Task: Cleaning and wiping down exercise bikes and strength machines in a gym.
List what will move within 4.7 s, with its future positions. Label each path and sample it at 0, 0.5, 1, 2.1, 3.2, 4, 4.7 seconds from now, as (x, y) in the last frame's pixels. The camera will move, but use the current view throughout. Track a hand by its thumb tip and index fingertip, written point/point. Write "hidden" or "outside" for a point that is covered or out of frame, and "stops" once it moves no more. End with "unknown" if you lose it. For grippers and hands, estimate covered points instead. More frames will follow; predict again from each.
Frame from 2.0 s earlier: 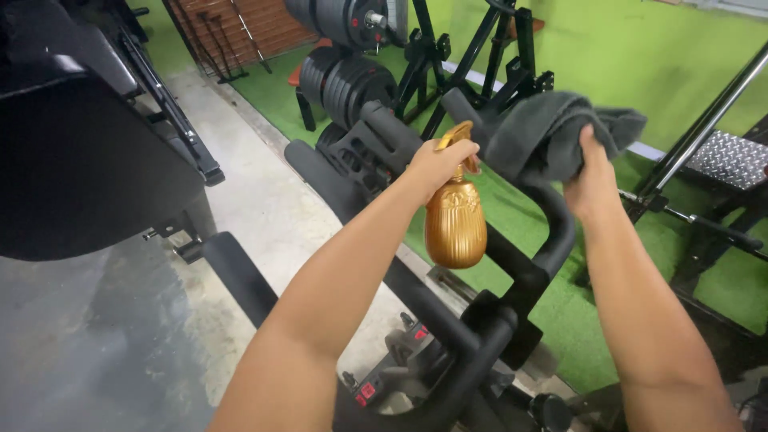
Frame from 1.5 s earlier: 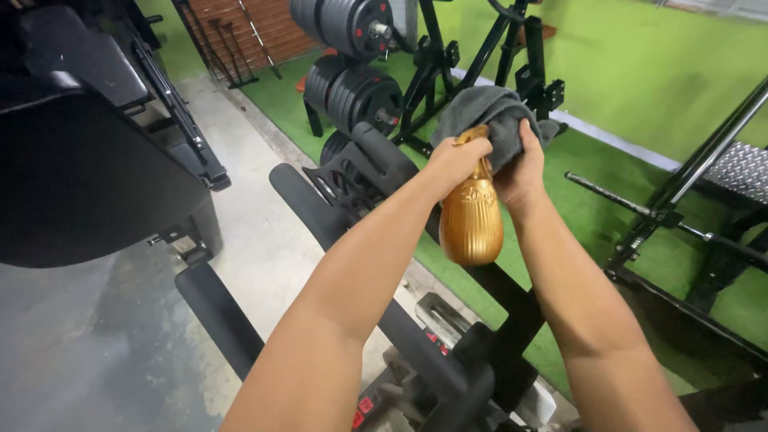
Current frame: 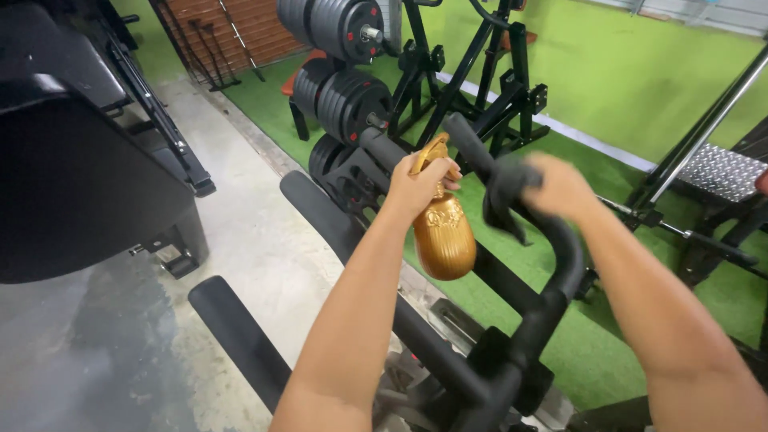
gold spray bottle: (442, 222) (444, 224) (445, 220) (431, 278) (384, 341) (379, 394) outside
dark gray cleaning cloth: (508, 192) (438, 120) (483, 134) (556, 239) (468, 169) (503, 305) (424, 329)
left hand: (448, 160)/(454, 167) (452, 161)/(456, 166) (453, 158)/(457, 166) (443, 212)/(452, 202) (389, 280)/(390, 273) (388, 342)/(382, 321) (354, 392)/(330, 362)
right hand: (522, 191)/(521, 172) (439, 135)/(448, 104) (488, 146)/(488, 143) (558, 269)/(568, 238) (450, 238)/(458, 202) (513, 334)/(524, 300) (417, 362)/(440, 304)

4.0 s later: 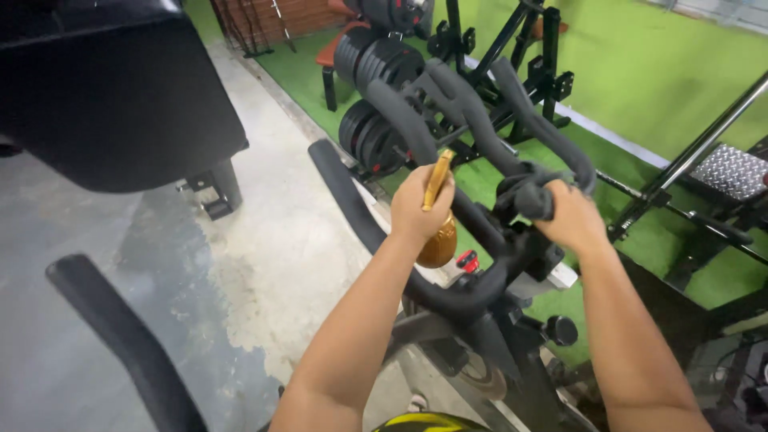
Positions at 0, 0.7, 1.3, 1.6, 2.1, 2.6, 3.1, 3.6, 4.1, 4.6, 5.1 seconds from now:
gold spray bottle: (438, 222) (424, 237) (432, 245) (436, 240) (439, 234) (440, 231) (442, 232) (441, 229) (445, 228) (421, 195) (411, 194)
dark gray cleaning cloth: (528, 194) (466, 202) (465, 210) (428, 153) (450, 137) (393, 92) (445, 187) (381, 90) (447, 157) (468, 135) (429, 80)
left hand: (450, 180)/(445, 171) (427, 203)/(411, 184) (436, 209)/(420, 191) (436, 207)/(427, 190) (428, 202)/(422, 193) (425, 200)/(416, 188) (429, 196)/(422, 188) (428, 196)/(423, 188) (434, 195)/(426, 184) (421, 158)/(415, 155) (412, 162)/(403, 158)
right hand: (534, 216)/(546, 190) (459, 225)/(480, 185) (466, 238)/(462, 201) (422, 173)/(438, 142) (462, 154)/(456, 119) (384, 140)/(383, 132) (460, 194)/(434, 180) (398, 109)/(386, 77) (463, 201)/(458, 182) (488, 147)/(485, 114) (431, 116)/(421, 87)

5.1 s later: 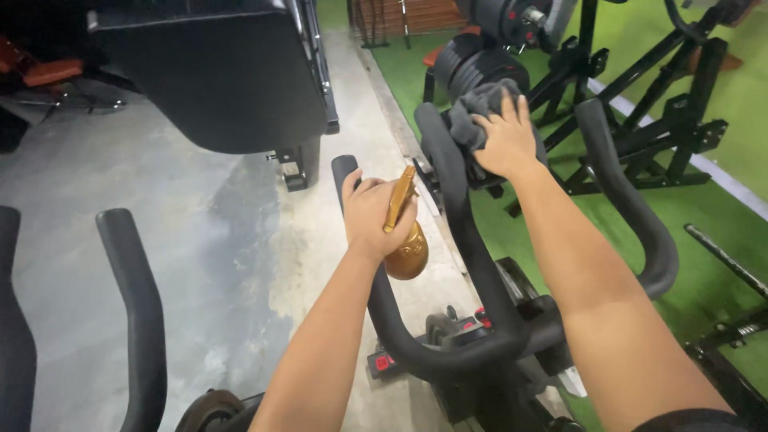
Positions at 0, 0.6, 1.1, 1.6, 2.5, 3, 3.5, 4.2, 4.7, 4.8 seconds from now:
gold spray bottle: (404, 234) (406, 239) (404, 240) (403, 239) (403, 239) (401, 246) (401, 249) (456, 306) stops
dark gray cleaning cloth: (482, 112) (513, 121) (474, 117) (510, 141) (525, 165) (507, 221) (510, 242) (505, 246) (581, 246) (574, 268)
left hand: (414, 202)/(408, 195) (417, 209)/(414, 202) (417, 208)/(407, 200) (417, 206)/(407, 194) (416, 204)/(406, 200) (420, 219)/(413, 209) (420, 222)/(417, 208) (483, 276)/(481, 255) (483, 282)/(480, 259) (486, 286)/(486, 264)
right hand: (475, 151)/(473, 117) (524, 117)/(525, 102) (475, 157)/(470, 122) (513, 148)/(521, 135) (503, 163)/(515, 167) (518, 263)/(527, 235) (510, 259)/(528, 241) (502, 261)/(507, 241) (571, 263)/(612, 231) (611, 301)/(627, 275)

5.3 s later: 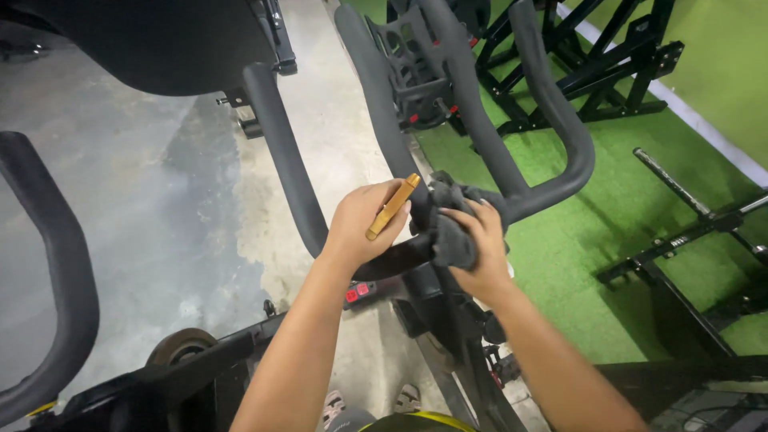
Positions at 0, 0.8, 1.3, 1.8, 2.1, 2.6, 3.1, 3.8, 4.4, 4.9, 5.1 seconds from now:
gold spray bottle: (391, 216) (361, 217) (174, 258) (172, 283) (160, 282) (139, 278) (150, 276) (152, 301) (152, 286) (201, 294) (220, 294)
dark gray cleaning cloth: (456, 222) (489, 202) (331, 260) (268, 212) (297, 240) (227, 77) (249, 84) (262, 200) (299, 72) (299, 132) (329, 156)
left hand: (406, 207)/(407, 187) (369, 193)/(361, 167) (161, 221)/(153, 191) (165, 244)/(164, 221) (156, 244)/(155, 222) (135, 244)/(132, 222) (144, 240)/(145, 218) (147, 260)/(149, 237) (152, 249)/(148, 225) (203, 257)/(200, 234) (225, 257)/(221, 234)
right hand: (443, 256)/(445, 214) (479, 223)/(501, 207) (317, 286)/(313, 243) (270, 227)/(253, 188) (291, 284)/(256, 251) (238, 99)/(215, 70) (262, 117)/(240, 81) (260, 260)/(259, 252) (296, 43)/(300, 42) (300, 107)/(287, 129) (321, 155)/(314, 169)

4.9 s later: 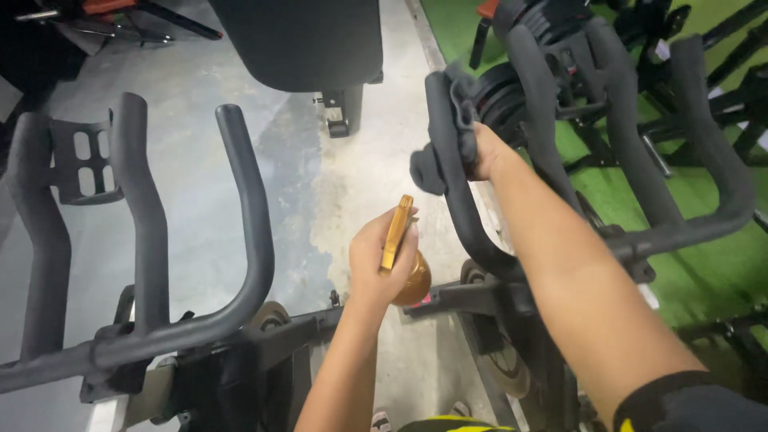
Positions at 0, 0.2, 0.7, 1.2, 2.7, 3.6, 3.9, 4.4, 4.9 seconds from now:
gold spray bottle: (404, 262) (422, 265) (458, 283) (496, 305) (522, 312) (567, 329) (566, 325) (568, 317) (570, 317)
dark gray cleaning cloth: (450, 134) (473, 160) (499, 221) (710, 284) (738, 283) (643, 273) (620, 291) (623, 291) (571, 310)
left hand: (412, 230)/(410, 210) (433, 233)/(432, 213) (480, 252)/(484, 230) (535, 289)/(543, 260) (568, 295)/(566, 274) (594, 315)/(590, 293) (587, 311)/(577, 289) (583, 307)/(577, 288) (582, 314)/(578, 288)
right hand: (456, 112)/(439, 130) (466, 158)/(455, 170) (500, 269)/(507, 230) (692, 308)/(758, 300) (727, 283)/(759, 278) (649, 278)/(643, 266) (624, 288)/(606, 283) (613, 291)/(602, 279) (539, 329)/(565, 308)

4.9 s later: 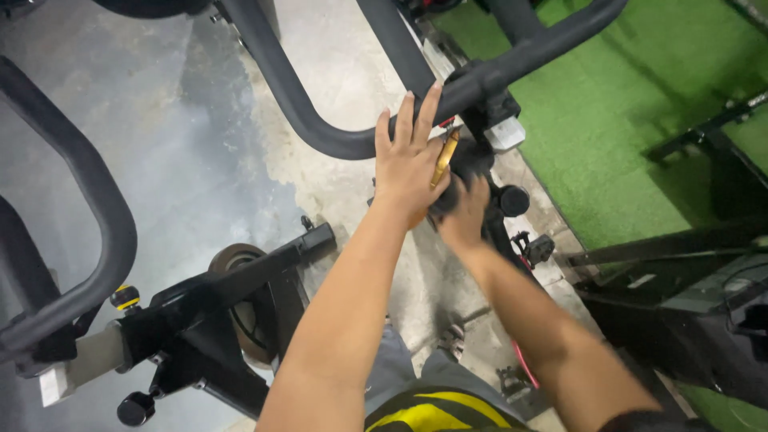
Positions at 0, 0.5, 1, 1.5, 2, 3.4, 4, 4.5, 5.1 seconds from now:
gold spray bottle: (434, 180) (440, 176) (434, 181) (439, 166) (443, 167) (457, 241) (457, 254) (470, 255) (494, 263)
dark gray cleaning cloth: (462, 172) (475, 156) (474, 188) (496, 165) (500, 172) (505, 184) (496, 239) (501, 199) (518, 270)
left hand: (445, 174)/(436, 148) (443, 172)/(438, 140) (443, 172)/(436, 151) (442, 168)/(434, 149) (449, 166)/(438, 147) (465, 240)/(457, 223) (465, 253)/(459, 232) (478, 256)/(476, 234) (500, 265)/(507, 247)
right hand: (437, 199)/(454, 171) (409, 152)/(418, 118) (493, 203)/(495, 170) (485, 175)/(490, 157) (501, 194)/(509, 161) (491, 194)/(514, 170) (491, 236)/(504, 226) (494, 221)/(501, 215) (504, 291)/(523, 266)

